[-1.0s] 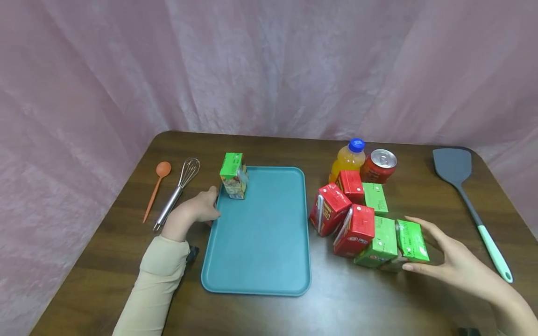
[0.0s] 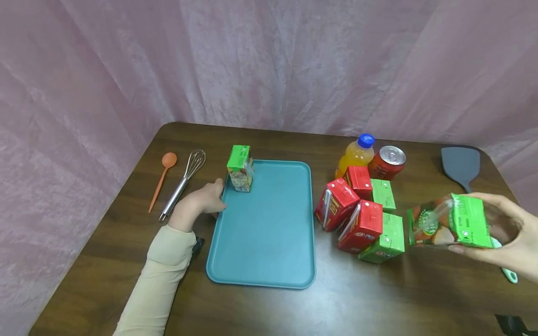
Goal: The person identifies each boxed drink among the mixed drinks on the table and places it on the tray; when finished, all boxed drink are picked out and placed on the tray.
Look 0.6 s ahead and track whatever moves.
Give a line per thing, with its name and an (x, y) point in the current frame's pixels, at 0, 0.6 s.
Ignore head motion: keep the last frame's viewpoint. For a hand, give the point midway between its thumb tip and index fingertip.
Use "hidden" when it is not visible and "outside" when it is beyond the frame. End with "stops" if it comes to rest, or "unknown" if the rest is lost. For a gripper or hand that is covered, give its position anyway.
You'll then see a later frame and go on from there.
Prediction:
green lychee drink carton: (451, 222) (421, 173)
right hand: (453, 223) (432, 176)

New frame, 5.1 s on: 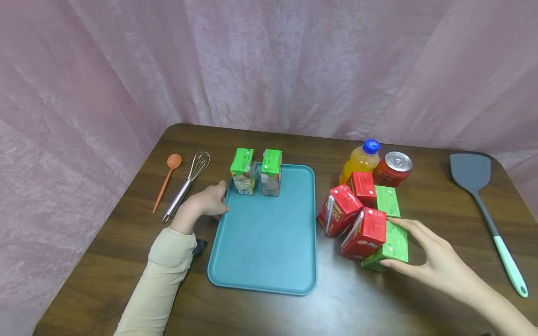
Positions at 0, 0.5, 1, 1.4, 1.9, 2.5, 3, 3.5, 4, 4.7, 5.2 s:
green chrysanthemum tea carton: (391, 246) (402, 251) (430, 242) (312, 204) (285, 179) (288, 176) (294, 175) stops
right hand: (382, 240) (401, 243) (444, 231) (351, 184) (285, 166) (288, 163) (294, 164) (295, 169) (341, 200) (364, 226) (362, 234)

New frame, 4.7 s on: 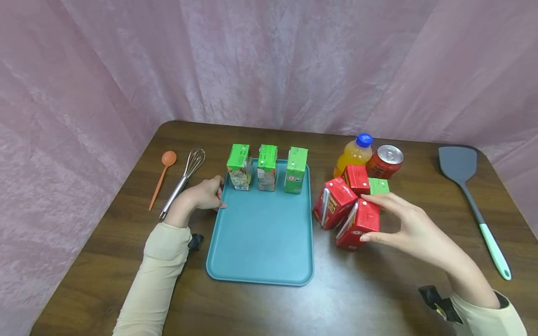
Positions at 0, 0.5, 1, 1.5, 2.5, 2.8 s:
red drink carton: (358, 224) (359, 229) (341, 227) (278, 203) (237, 198) (236, 198)
right hand: (359, 217) (357, 225) (342, 224) (274, 197) (227, 189) (244, 184)

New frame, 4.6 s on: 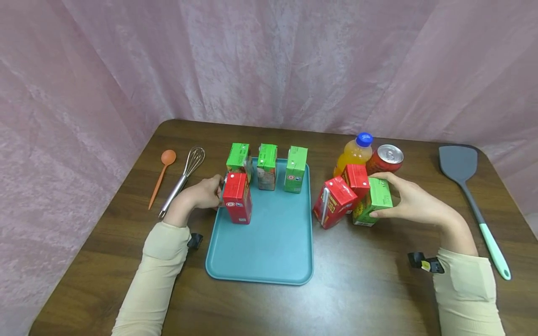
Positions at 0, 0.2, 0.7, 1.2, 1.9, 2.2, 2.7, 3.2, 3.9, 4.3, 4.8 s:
green chrysanthemum tea carton: (374, 202) (379, 203) (416, 199) (351, 195) (276, 191) (266, 198) (260, 202) stops
right hand: (366, 197) (373, 199) (420, 200) unknown

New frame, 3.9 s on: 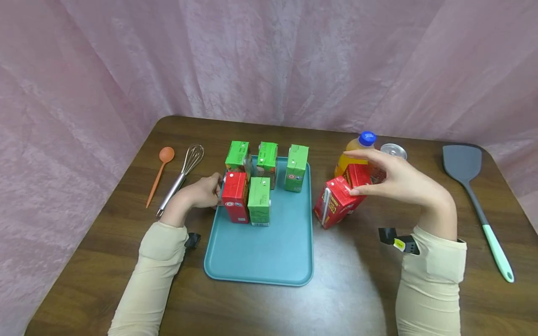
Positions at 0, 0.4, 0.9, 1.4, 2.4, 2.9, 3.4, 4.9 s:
red drink carton: (357, 178) (359, 181) (361, 181) (374, 164) (310, 184) (292, 199) stops
red drink carton: (334, 203) (334, 203) (334, 203) (334, 203) (334, 203) (334, 203) (334, 203) (350, 192)
right hand: (345, 175) (352, 180) (355, 182) (383, 164) (311, 182) (285, 197) (290, 192) (349, 187)

